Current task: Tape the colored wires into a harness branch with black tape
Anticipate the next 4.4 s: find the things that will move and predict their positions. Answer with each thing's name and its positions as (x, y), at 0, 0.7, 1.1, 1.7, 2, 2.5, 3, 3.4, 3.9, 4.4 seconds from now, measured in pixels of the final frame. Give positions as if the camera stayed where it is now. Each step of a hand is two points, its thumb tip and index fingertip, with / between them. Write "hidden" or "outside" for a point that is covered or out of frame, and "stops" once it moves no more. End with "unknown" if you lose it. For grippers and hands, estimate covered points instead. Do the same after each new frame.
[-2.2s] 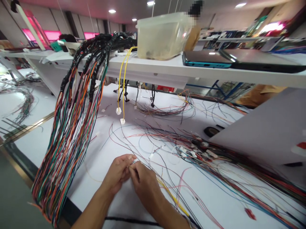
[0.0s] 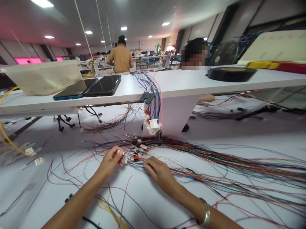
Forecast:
thin wires with black connector: hidden (137, 156) (147, 158) (151, 175) (142, 169) (146, 173) (134, 178) (134, 176) (134, 167) (135, 165)
thin wire with small white connector: (120, 153) (112, 157) (111, 160) (107, 164) (109, 163) (101, 172) (95, 177) (96, 179) stops
left hand: (124, 149)/(125, 155) (118, 154)/(117, 157) (114, 157)/(114, 159) (109, 162)/(109, 159) (111, 163)/(112, 162) (102, 172)/(102, 168) (97, 179)/(98, 174) (97, 181)/(100, 179) (134, 223)/(128, 215) (131, 207)/(129, 210)
right hand: (145, 165)/(144, 169) (151, 163)/(151, 167) (163, 145)/(161, 149) (157, 159)/(156, 165) (157, 172)/(153, 174) (165, 163)/(167, 175) (155, 182)/(149, 177) (145, 166)/(143, 166) (138, 172)/(143, 177) (142, 195)/(143, 198)

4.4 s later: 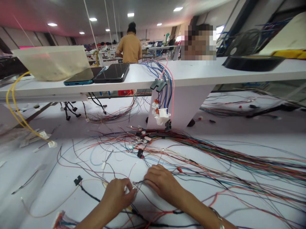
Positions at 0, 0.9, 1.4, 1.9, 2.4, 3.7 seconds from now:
thin wires with black connector: (140, 153) (140, 153) (140, 153) (140, 153) (140, 153) (113, 158)
left hand: (134, 190)/(132, 193) (135, 188)/(136, 196) (132, 199)/(134, 198) (102, 179)/(102, 173) (99, 180)/(98, 173) (118, 152)/(120, 153)

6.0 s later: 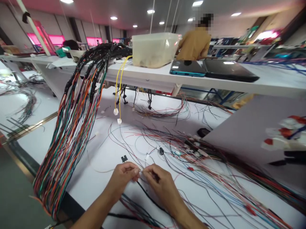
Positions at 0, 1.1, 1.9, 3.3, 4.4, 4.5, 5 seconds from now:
colored wire bundle with white connector: (131, 205) (125, 195) (120, 191) (116, 180) (130, 195) (132, 194) (140, 198)
left hand: (140, 168)/(140, 174) (111, 185)/(114, 175) (113, 172)/(117, 169) (116, 175)/(114, 170) (125, 172)/(123, 169) (132, 170)/(132, 169) (154, 175)/(150, 184)
right hand: (145, 172)/(144, 176) (144, 172)/(144, 178) (120, 182)/(123, 187) (117, 186)/(115, 187) (202, 190)/(197, 191) (199, 192)/(192, 186) (204, 159)/(201, 152)

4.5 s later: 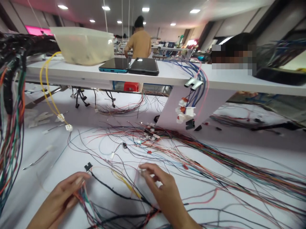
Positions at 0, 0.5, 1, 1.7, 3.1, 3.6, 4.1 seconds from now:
colored wire bundle with white connector: (86, 202) (100, 200) (88, 199) (82, 202) (85, 204) (83, 202) (79, 213)
left hand: (86, 176)/(90, 174) (112, 172)/(111, 181) (89, 178)/(93, 173) (79, 176)/(83, 181) (84, 175)/(86, 184) (84, 175)/(89, 183) (77, 185)/(86, 186)
right hand: (145, 171)/(141, 169) (140, 144)/(141, 138) (93, 178)/(94, 153) (88, 177)/(87, 182) (88, 186)/(83, 193) (82, 191)/(85, 199) (79, 203)/(81, 212)

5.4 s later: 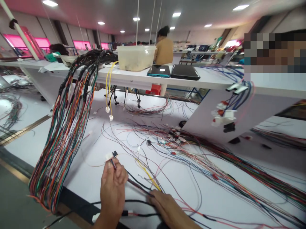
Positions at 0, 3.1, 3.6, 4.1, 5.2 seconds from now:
colored wire bundle with white connector: (128, 179) (145, 158) (144, 149) (153, 156) (153, 157)
black tape roll: hidden (177, 160) (175, 164) (173, 167) (162, 178)
left hand: (113, 160)/(117, 162) (144, 150)/(151, 156) (146, 149)/(152, 155) (154, 157)/(159, 162) (153, 158)/(154, 152)
right hand: (153, 197)/(151, 205) (186, 172)/(177, 173) unknown

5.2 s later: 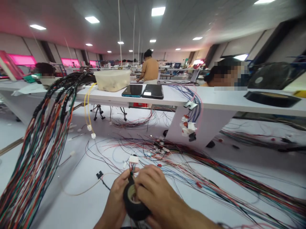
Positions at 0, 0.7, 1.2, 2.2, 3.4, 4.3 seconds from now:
colored wire bundle with white connector: (132, 176) (109, 182) (106, 196) (105, 195) (106, 197) (118, 184)
black tape roll: (136, 200) (105, 205) (96, 215) (127, 190) (131, 202) outside
left hand: (130, 178)/(134, 170) (109, 175)/(110, 185) (102, 185)/(108, 181) (106, 192)/(113, 193) (121, 197)/(129, 197) (136, 195)/(139, 203)
right hand: (138, 205)/(135, 201) (116, 207)/(110, 183) (114, 207)/(108, 185) (129, 190)/(125, 189) (142, 199)/(138, 189) (147, 218)/(139, 202)

